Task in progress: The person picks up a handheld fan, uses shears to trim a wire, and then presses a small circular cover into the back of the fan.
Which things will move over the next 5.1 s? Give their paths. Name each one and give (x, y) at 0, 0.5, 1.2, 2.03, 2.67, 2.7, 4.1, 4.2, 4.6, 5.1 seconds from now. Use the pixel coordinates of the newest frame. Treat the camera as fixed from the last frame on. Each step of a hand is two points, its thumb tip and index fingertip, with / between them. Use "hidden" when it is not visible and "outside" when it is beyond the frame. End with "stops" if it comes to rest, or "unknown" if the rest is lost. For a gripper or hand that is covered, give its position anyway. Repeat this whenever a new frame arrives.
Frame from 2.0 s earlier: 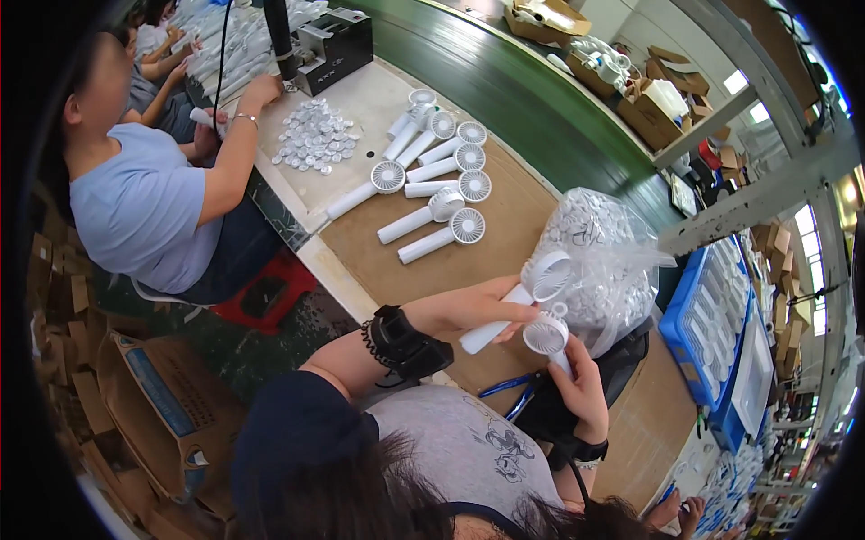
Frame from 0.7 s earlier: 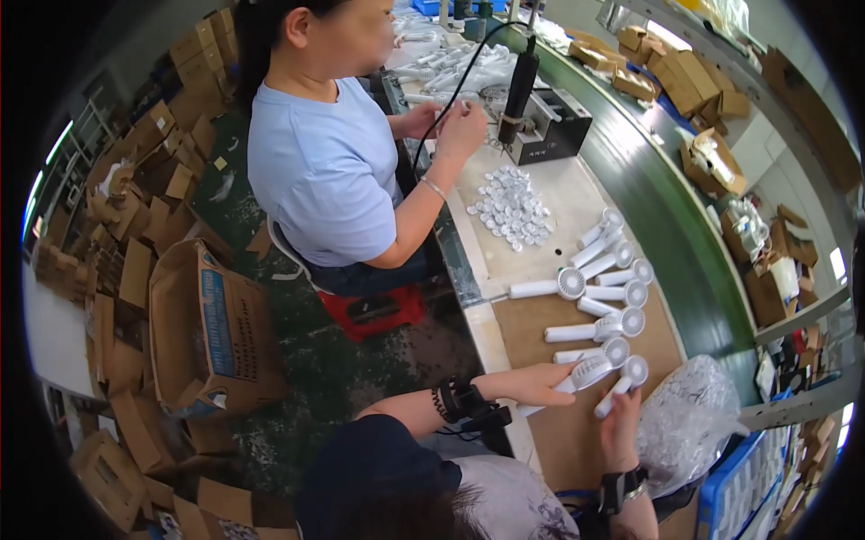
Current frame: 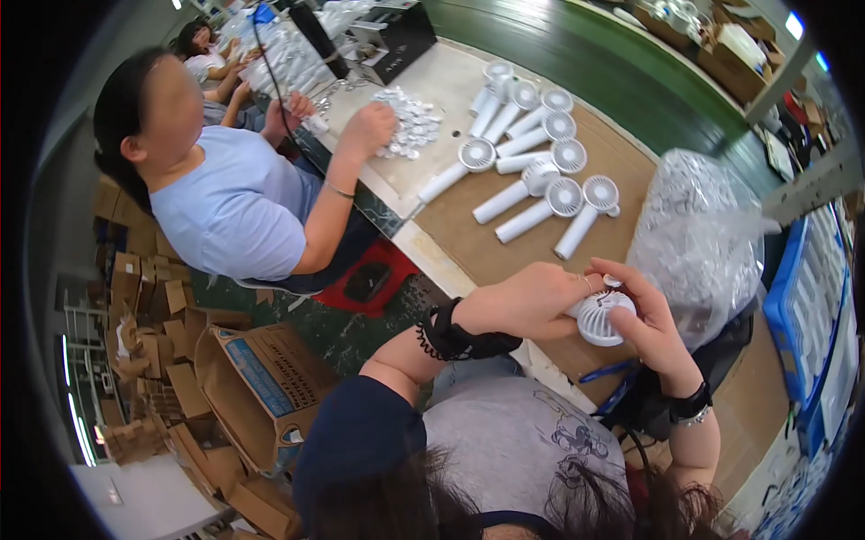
white handheld fan: (597, 319) (620, 323) (654, 281) (678, 286) stops
left hand: (572, 318)/(597, 285) (597, 335)/(627, 303) (648, 308)/(655, 262) (667, 317)/(681, 260) (665, 309)/(681, 256) (666, 309)/(681, 256) (661, 307)/(685, 246) stops
right hand: (613, 305)/(599, 255) (636, 336)/(638, 306) (665, 324)/(676, 317) (663, 349)/(665, 349) (675, 344)/(678, 340) (675, 344)/(678, 339) (667, 341)/(673, 327) (669, 341)/(675, 326) (671, 338)/(684, 317) (679, 329)/(697, 319)

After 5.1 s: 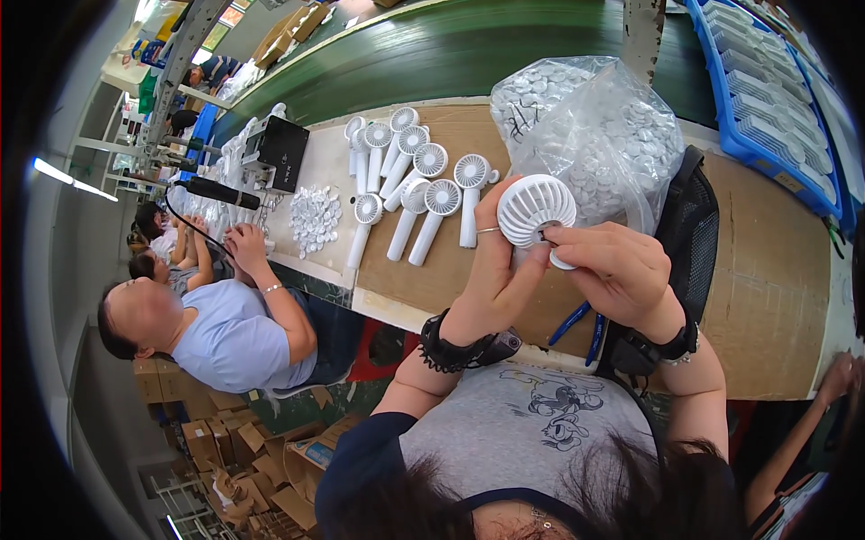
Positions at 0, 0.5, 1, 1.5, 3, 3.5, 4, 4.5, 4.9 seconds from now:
white handheld fan: (534, 216) (541, 217) (546, 218) (552, 219) (556, 237) (553, 238) (552, 228) (558, 224) (561, 224)
left hand: (537, 245)/(514, 177) (549, 246)/(521, 178) (552, 241)/(527, 180) (548, 240)/(533, 181) (566, 294)/(533, 201) (572, 299)/(532, 203) (574, 289)/(530, 196) (568, 260)/(539, 194) (566, 254)/(546, 195)
right hand: (570, 259)/(563, 242) (567, 274)/(560, 265) (569, 269)/(572, 259) (572, 260)/(578, 250) (575, 279)/(580, 283) (576, 286)/(576, 282) (578, 276)/(572, 268) (576, 255)/(586, 242) (575, 251)/(595, 240)

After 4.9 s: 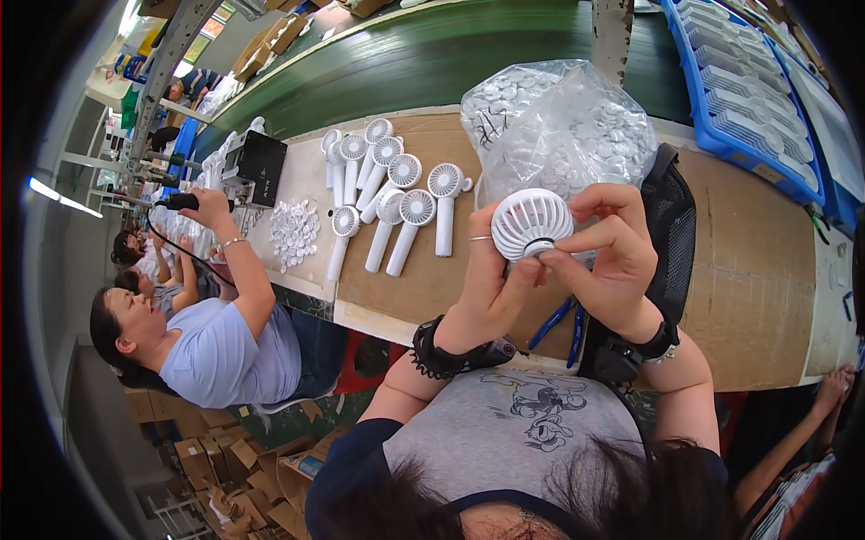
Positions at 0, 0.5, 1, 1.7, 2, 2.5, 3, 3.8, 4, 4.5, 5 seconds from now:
white handheld fan: (530, 229) (536, 231) (537, 232) (534, 234) (535, 227) (532, 216) (539, 215) (531, 221) (519, 237) (520, 243) (410, 213)
left hand: (536, 258)/(514, 201) (533, 264)/(516, 208) (531, 267)/(519, 208) (531, 259)/(519, 214) (531, 248)/(526, 209) (532, 232)/(521, 196) (539, 231)/(525, 191) (528, 232)/(526, 189) (542, 265)/(521, 198) (554, 274)/(525, 220) (447, 194)/(447, 182)
right hand: (546, 255)/(564, 243) (544, 260)/(566, 247) (546, 264)/(564, 249) (548, 251)/(536, 206) (550, 246)/(537, 207) (549, 231)/(538, 170) (552, 228)/(536, 179) (544, 235)/(531, 179) (540, 260)/(532, 197) (543, 260)/(537, 212) (544, 262)/(522, 188)

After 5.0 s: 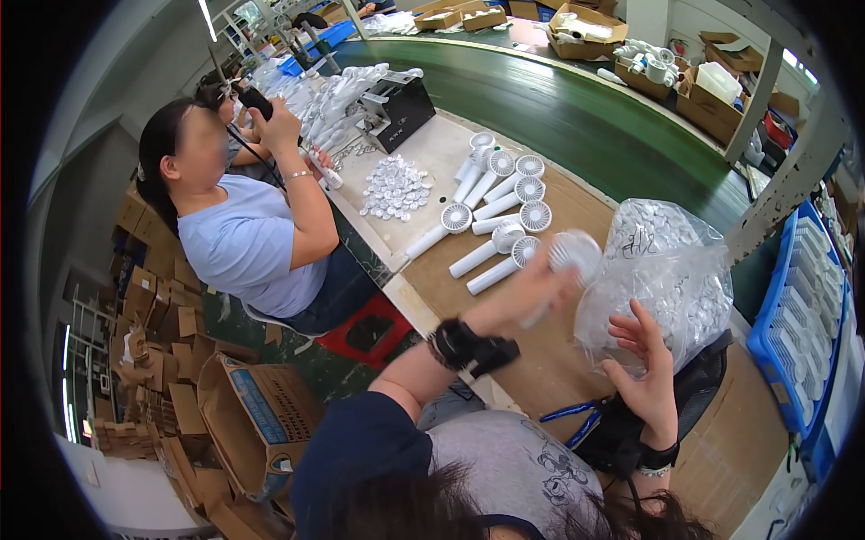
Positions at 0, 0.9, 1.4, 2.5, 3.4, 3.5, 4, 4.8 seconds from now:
white handheld fan: (565, 270) (444, 153) (450, 157) stops
white handheld fan: (445, 228) (445, 228) (443, 229) (629, 347) (645, 357) (646, 357) (635, 349) (636, 326)
left hand: (574, 266)/(573, 254) (439, 174)/(427, 158) (422, 239)/(415, 218) (585, 350)/(594, 323) (610, 363)/(610, 313) (611, 364)/(609, 313) (619, 369)/(614, 313) (612, 336)/(623, 303)
right hand: (609, 364)/(633, 302) (602, 364)/(608, 315) (592, 361)/(592, 322) (628, 353)/(645, 322) (636, 397)/(647, 379) (636, 398)/(648, 383) (637, 392)/(651, 382) (631, 379)/(639, 368)

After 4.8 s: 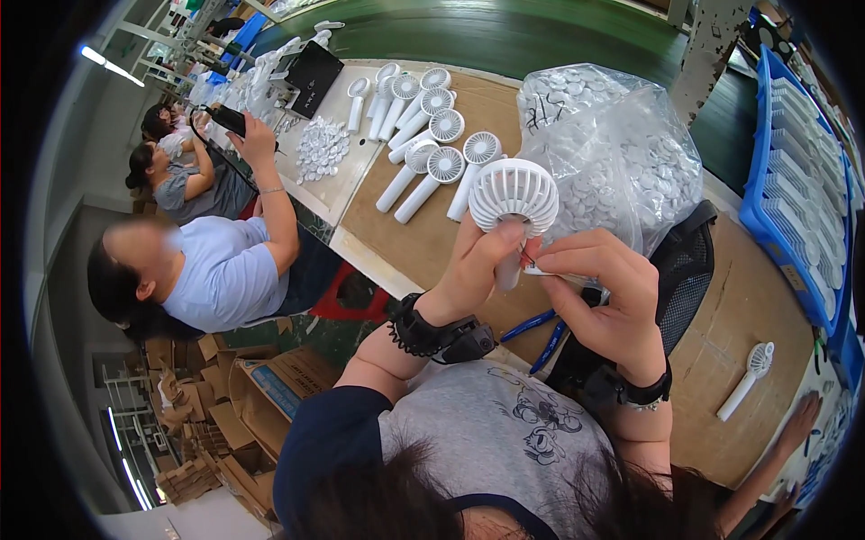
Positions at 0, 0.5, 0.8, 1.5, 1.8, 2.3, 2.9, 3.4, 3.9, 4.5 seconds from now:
white handheld fan: (512, 208) (526, 207) (535, 210) (549, 215) (540, 210) (546, 221) (541, 215) (545, 224) (550, 231) (558, 225)
left hand: (516, 228)/(533, 187) (531, 236)/(535, 184) (550, 237)/(540, 187) (558, 243)/(556, 190) unknown
right hand: (553, 278)/(550, 263) (569, 267)/(569, 246) (566, 270)/(557, 254) (567, 265)/(567, 258) (570, 276)/(560, 259) (569, 281)/(559, 265) (566, 269)/(564, 260) (571, 272)/(563, 263) (572, 276)/(564, 270) (591, 255)/(596, 241)

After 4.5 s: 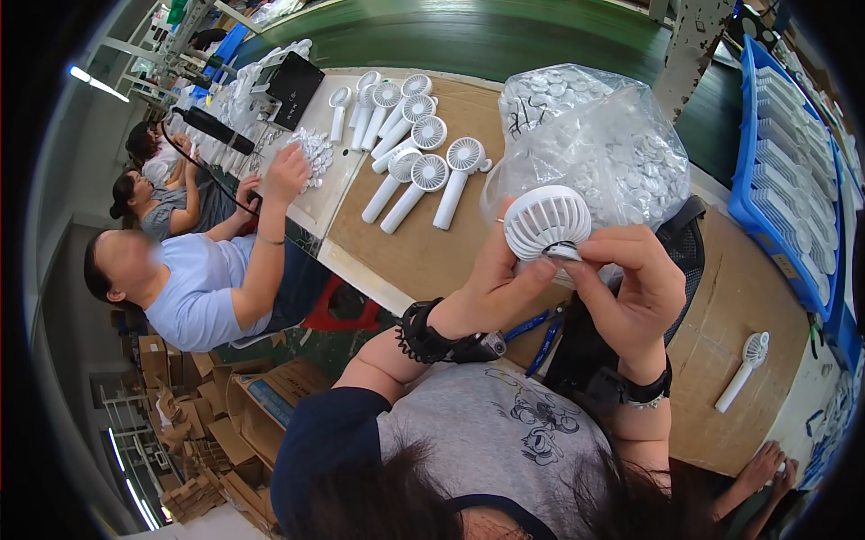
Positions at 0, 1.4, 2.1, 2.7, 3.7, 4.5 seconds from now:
left hand: (546, 273)/(550, 206) (549, 251)/(566, 209) (552, 256)/(567, 212) (549, 255)/(563, 215) (530, 245)/(537, 213) (542, 267)/(544, 212)
right hand: (578, 261)/(583, 248) (582, 257)/(591, 244) (583, 257)/(594, 243) (573, 255)/(568, 226) (550, 250)/(557, 185) (552, 256)/(561, 187)

